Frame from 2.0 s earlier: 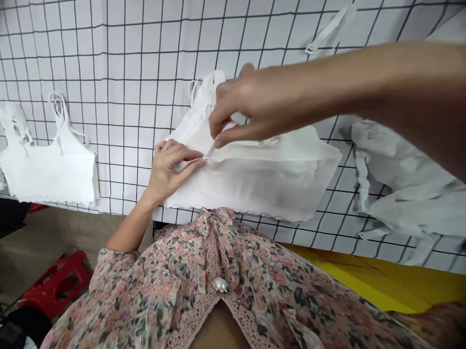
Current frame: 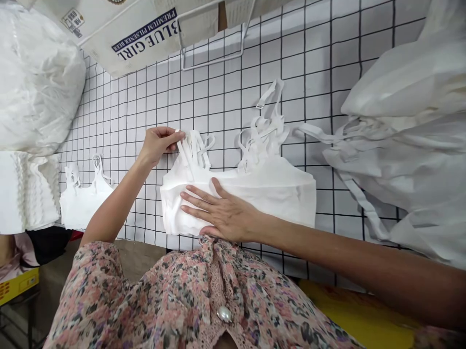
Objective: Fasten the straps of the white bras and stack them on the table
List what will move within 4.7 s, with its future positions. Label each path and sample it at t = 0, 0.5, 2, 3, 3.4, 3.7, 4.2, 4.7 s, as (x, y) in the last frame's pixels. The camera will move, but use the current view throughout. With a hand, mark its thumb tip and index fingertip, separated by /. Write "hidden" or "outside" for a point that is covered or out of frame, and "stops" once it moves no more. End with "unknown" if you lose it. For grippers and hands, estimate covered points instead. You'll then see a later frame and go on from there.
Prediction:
white strappy bra: (239, 197) (236, 202) (228, 196) (233, 213) (233, 202) (236, 209) (235, 215) (236, 214)
left hand: (190, 134)/(178, 140) (180, 170)/(184, 152) (222, 132)/(226, 123) (290, 187)/(291, 198) (295, 180)/(294, 182) (297, 155)/(295, 161) (287, 183)/(271, 179) (304, 197)/(279, 192)
right hand: (197, 232)/(179, 207) (206, 225)/(193, 203) (260, 62)/(261, 67) (326, 302)/(306, 302) (267, 221)/(301, 234) (296, 286)/(308, 285) (302, 196)/(296, 194) (271, 192)/(266, 179)

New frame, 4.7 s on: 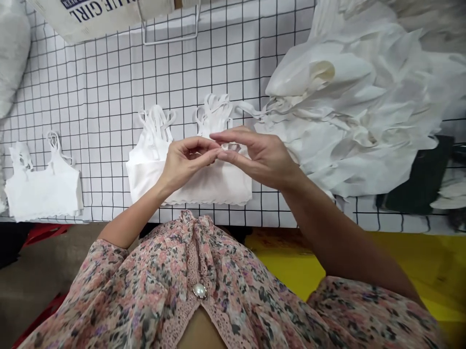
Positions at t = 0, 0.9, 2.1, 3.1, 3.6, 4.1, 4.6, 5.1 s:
white strappy bra: (189, 174) (191, 171) (189, 171) (193, 167) (195, 165) (181, 183) stops
left hand: (232, 150)/(220, 155) (208, 164)/(203, 162) (210, 164)/(203, 170) (202, 162)/(192, 164) (184, 165)/(184, 149) (171, 186)/(168, 161) (172, 182)/(161, 161) (151, 184)/(156, 168)
right hand: (215, 154)/(212, 146) (215, 152)/(214, 159) (207, 159)/(207, 168) unknown

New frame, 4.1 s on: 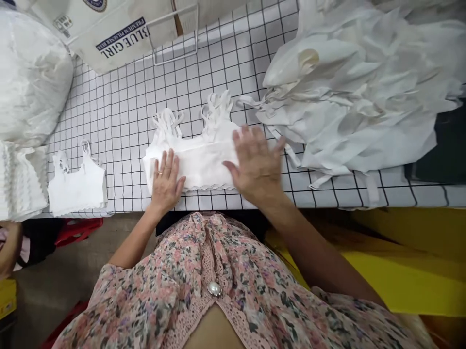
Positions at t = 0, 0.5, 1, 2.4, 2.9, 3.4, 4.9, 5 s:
white strappy bra: hidden hidden (323, 83) outside outside (196, 59) (239, 101) (244, 99)
left hand: (183, 177)/(179, 154) (184, 175)/(173, 156) (165, 165)/(168, 152) unknown
right hand: (220, 161)/(224, 135) (234, 171)/(237, 147) (321, 17)/(310, 18) unknown

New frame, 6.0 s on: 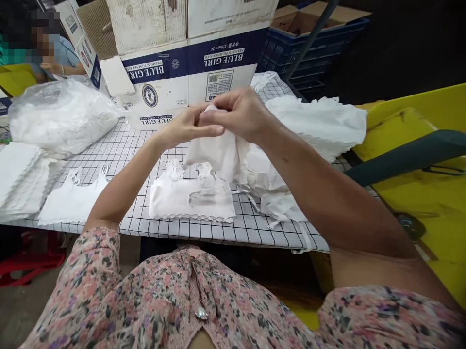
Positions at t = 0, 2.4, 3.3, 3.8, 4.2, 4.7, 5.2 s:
white strappy bra: (217, 147) (206, 94) (197, 194) (197, 197) (197, 200) (198, 199) (200, 204)
left hand: (225, 121)/(213, 118) (162, 92)/(161, 84) (157, 207)/(166, 204) (159, 203)/(171, 200) (181, 212)/(180, 191) (178, 208)/(180, 194) (181, 211)/(177, 189)

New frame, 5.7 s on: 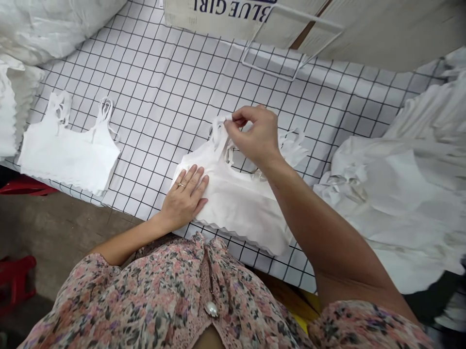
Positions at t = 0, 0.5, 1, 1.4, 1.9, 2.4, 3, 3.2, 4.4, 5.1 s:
white strappy bra: (233, 199) (232, 199) (237, 202) (244, 213) (242, 205) (242, 203) (239, 207) (239, 207) (234, 211) (238, 204)
left hand: (204, 199)/(212, 174) (205, 199)/(212, 174) (205, 199)/(211, 176) (201, 186)/(207, 174) (208, 174)/(216, 181) (209, 168)/(215, 176) (210, 156)/(217, 161) (208, 153)/(218, 161) (224, 135)/(224, 145) (236, 169)/(226, 171)
right hand: (228, 123)/(230, 128) (205, 139)/(213, 141) (248, 101)/(261, 90) (346, 171)/(320, 182) (216, 269)/(222, 279) (200, 186)/(208, 194) (199, 192)/(209, 183) (193, 189)/(203, 183) (226, 200)/(221, 191) (227, 166)/(228, 146)

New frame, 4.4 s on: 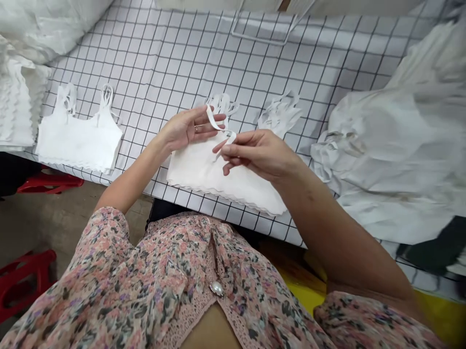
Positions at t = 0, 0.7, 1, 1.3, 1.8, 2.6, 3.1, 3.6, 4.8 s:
white strappy bra: (229, 174) (233, 166) (232, 165) stops
left hand: (214, 104)/(216, 115) (226, 132)/(218, 137) (222, 133)/(216, 139) (223, 131)/(219, 138) (214, 154)/(210, 153) (216, 156)/(214, 160) stops
right hand: (215, 154)/(213, 153) (217, 130)/(217, 111) (214, 137)/(214, 137) (222, 133)/(218, 136) (220, 144)/(221, 145) (215, 156)/(215, 157) (215, 154)/(216, 157) (216, 156)/(216, 158) (224, 155)/(223, 156)

